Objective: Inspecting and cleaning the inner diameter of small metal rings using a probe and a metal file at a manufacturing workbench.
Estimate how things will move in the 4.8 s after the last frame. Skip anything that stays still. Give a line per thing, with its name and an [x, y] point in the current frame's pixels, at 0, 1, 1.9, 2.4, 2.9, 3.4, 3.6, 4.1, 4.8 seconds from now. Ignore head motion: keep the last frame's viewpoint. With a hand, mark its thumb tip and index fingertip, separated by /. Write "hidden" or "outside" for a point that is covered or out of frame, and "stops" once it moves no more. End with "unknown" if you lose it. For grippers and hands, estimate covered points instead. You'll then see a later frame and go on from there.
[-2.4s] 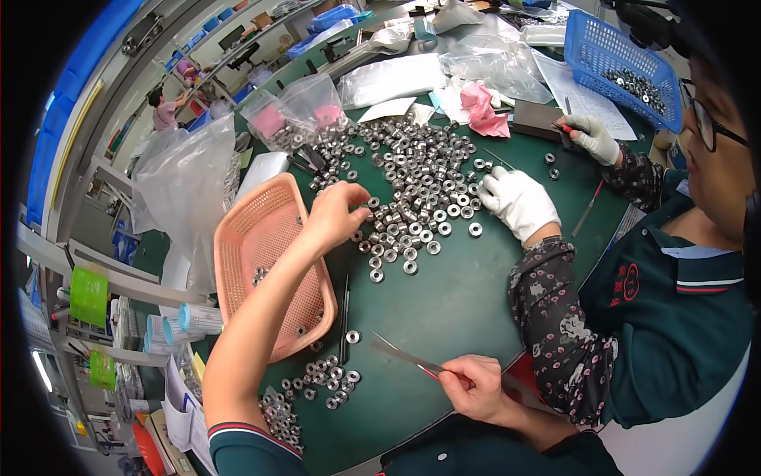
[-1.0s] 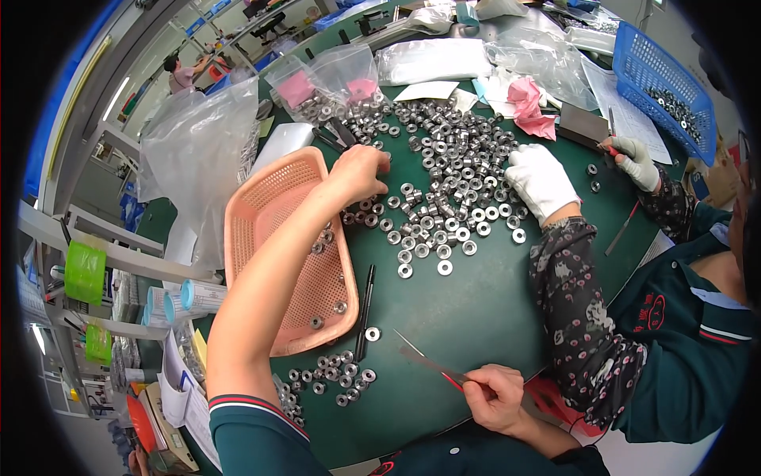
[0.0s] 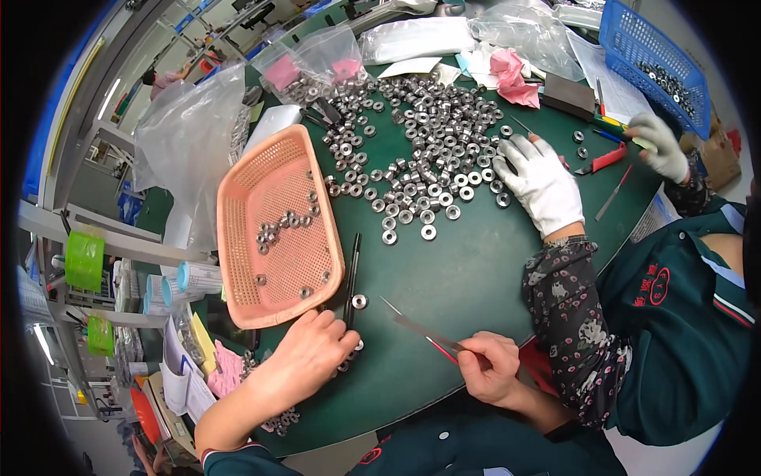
flat metal file with red handle: [449, 344] [461, 339] [451, 333] [487, 324] [482, 322] [480, 317] [478, 316] [464, 324] [472, 325]
small metal ring: hidden hidden hidden [402, 267] [381, 370] hidden hidden hidden hidden
left hand: [334, 351]/[341, 343] [402, 238]/[403, 229] [416, 216]/[422, 213] [391, 282]/[398, 263] [373, 378]/[372, 366] [375, 380]/[372, 366] [379, 387]/[375, 375] [345, 340]/[369, 325] [367, 343]/[372, 326]
right hand: [457, 351]/[463, 348] [462, 348]/[467, 346] [455, 343]/[459, 344] [484, 337]/[483, 338] [478, 338]/[478, 337] [477, 335]/[476, 334] [476, 333]/[474, 332] [464, 335]/[466, 337] [470, 336]/[471, 337]

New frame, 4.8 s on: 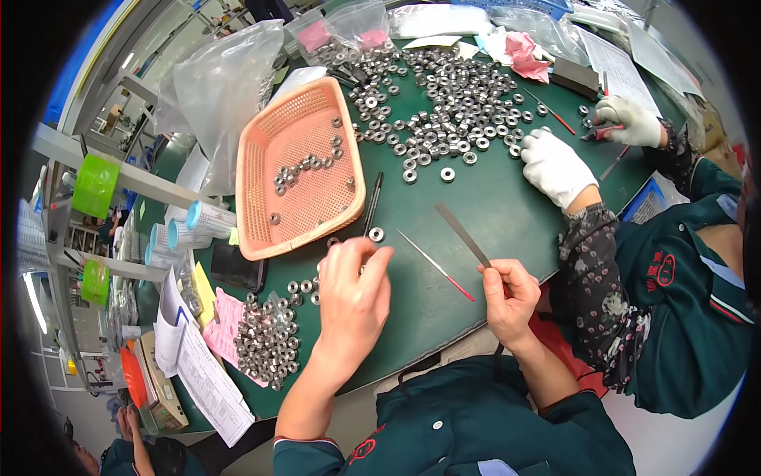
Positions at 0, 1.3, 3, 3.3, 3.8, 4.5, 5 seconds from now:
flat metal file with red handle: [482, 258] [475, 272] [491, 267] [489, 266] [474, 252] [469, 253] [465, 278]
small metal ring: hidden [381, 283] [405, 227] [406, 239] [407, 247] stops
left hand: [377, 272]/[385, 249] [377, 296]/[376, 276] [407, 236]/[396, 209] [406, 249]/[399, 229] [404, 253]/[403, 233] [395, 254]/[401, 236] [390, 254]/[395, 235]
right hand: [479, 270]/[481, 272] [473, 282]/[478, 283] [487, 277]/[487, 277] [485, 275]/[484, 276] [476, 264]/[476, 254] [475, 265]/[473, 253] [475, 294]/[465, 270]

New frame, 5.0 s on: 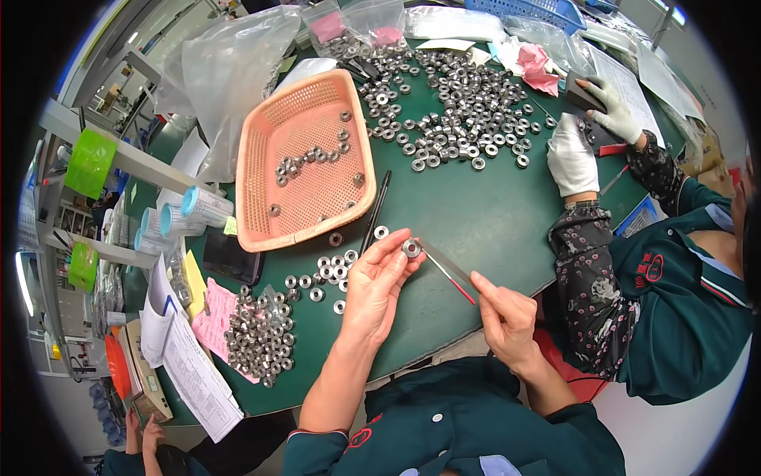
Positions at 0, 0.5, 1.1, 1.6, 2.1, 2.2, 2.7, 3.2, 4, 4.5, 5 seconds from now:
flat metal file with red handle: [472, 281] [453, 285] [470, 275] [453, 290] [477, 279] [482, 271] [487, 254] stops
thin round probe with red handle: [441, 268] [441, 268] [441, 268] [441, 268] [441, 268] [441, 268] [441, 268] [457, 261] [453, 281] [448, 286] [439, 275]
small metal ring: [411, 248] [410, 249] [398, 242] [400, 244] [397, 247] [401, 248] [399, 249] [394, 247] [412, 258] [416, 257] [426, 267]
left hand: [400, 253]/[405, 234] [398, 253]/[407, 240] [384, 249]/[388, 230] [389, 252]/[390, 230] [383, 249]/[397, 237] [384, 248]/[402, 237] [384, 247]/[402, 237] [379, 245]/[395, 233] [398, 250]/[416, 251] [408, 256]/[419, 255] [409, 256]/[421, 265]
right hand: [479, 297]/[473, 273] [465, 306]/[452, 282] [482, 300]/[470, 272] [469, 313]/[455, 288] [484, 301]/[473, 277] [489, 295]/[481, 269] [486, 272]/[493, 268] [475, 289]/[483, 290] [465, 297]/[466, 285] [458, 303]/[461, 294] [462, 293]/[468, 285]

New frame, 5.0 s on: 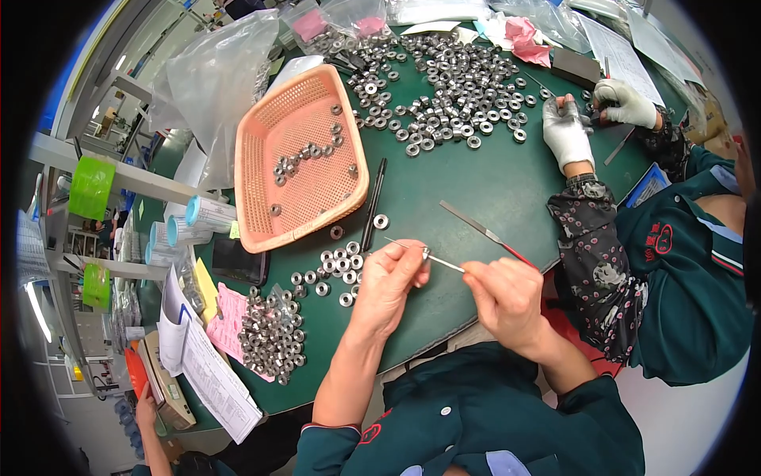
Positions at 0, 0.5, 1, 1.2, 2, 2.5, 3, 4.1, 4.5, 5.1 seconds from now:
thin round probe with red handle: [438, 261] [439, 262] [444, 277] [479, 272] [462, 242] [425, 217] [441, 208] [459, 261] stops
small metal ring: [424, 253] [423, 253] [395, 241] [373, 236] [390, 234] [414, 250] [411, 245] [409, 243] [417, 246] [421, 247]
left hand: [406, 243]/[420, 251] [411, 250]/[412, 246] [390, 248]/[395, 232] [362, 241]/[372, 225] [374, 237]/[389, 225] [395, 240]/[419, 240] [394, 241]/[414, 235] [400, 243]/[402, 229] [410, 253]/[413, 232] [409, 251]/[415, 235]
right hand: [464, 277]/[469, 269] [464, 279]/[469, 273] [463, 297]/[468, 286] [483, 282]/[484, 272] [487, 262]/[488, 261] [419, 257]/[434, 236] [443, 238]/[446, 225] [470, 276]/[468, 269] [452, 273]/[453, 261] [432, 264]/[435, 248]

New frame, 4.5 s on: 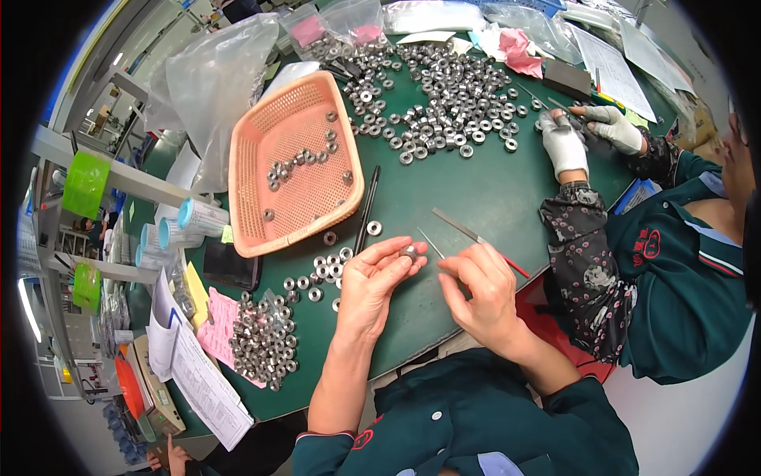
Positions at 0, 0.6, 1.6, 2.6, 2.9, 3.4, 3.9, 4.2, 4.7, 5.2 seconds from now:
thin round probe with red handle: [448, 263] [446, 266] [450, 265] [444, 280] [445, 288] [458, 255] [456, 259] stops
small metal ring: [410, 252] [413, 254] [406, 249] [398, 266] [398, 275] [392, 252] [394, 254] [396, 251] stops
left hand: [403, 259]/[406, 239] [402, 258]/[407, 242] [389, 249]/[401, 237] [382, 245]/[401, 269] [387, 247]/[395, 286] [374, 248]/[391, 243] [389, 253]/[391, 242] [395, 257]/[393, 240] [392, 256]/[392, 236] [393, 255]/[390, 233]
right hand: [444, 279]/[445, 267] [425, 270]/[428, 254] [464, 277]/[472, 276] [457, 287]/[460, 285] [461, 293]/[465, 289] [475, 270]/[477, 263] [471, 268]/[471, 265] [466, 270]/[467, 264] stops

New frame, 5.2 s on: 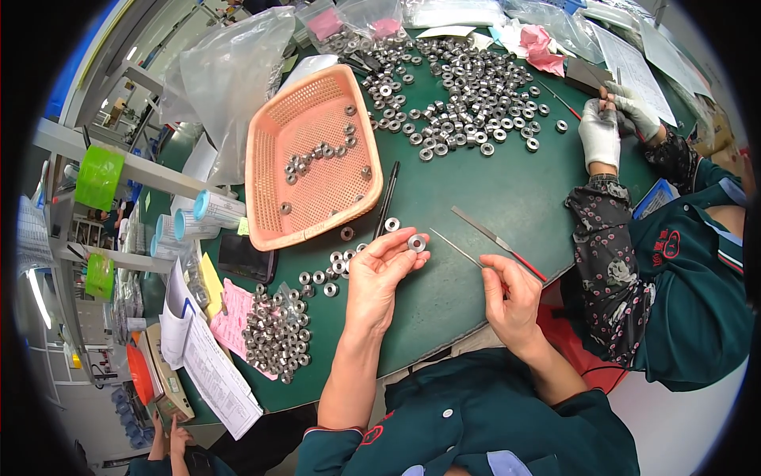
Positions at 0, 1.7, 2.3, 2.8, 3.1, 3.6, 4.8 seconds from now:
thin round probe with red handle: [473, 259] hidden hidden [466, 258] [477, 255] [447, 295] [447, 295]
small metal ring: [416, 243] [540, 155] [537, 168] [403, 250] [409, 245] [410, 250] [433, 243]
left hand: [413, 253]/[411, 231] [536, 156]/[532, 146] [532, 168]/[523, 154] [386, 250]/[400, 241] [397, 250]/[402, 236] [398, 255]/[402, 234] [416, 252]/[432, 232]
right hand: [485, 271]/[485, 263] [466, 278]/[473, 270] [473, 277]/[476, 266] [481, 273]/[481, 261] [489, 268]/[489, 256] [461, 253]/[464, 248] [569, 60]/[561, 34]

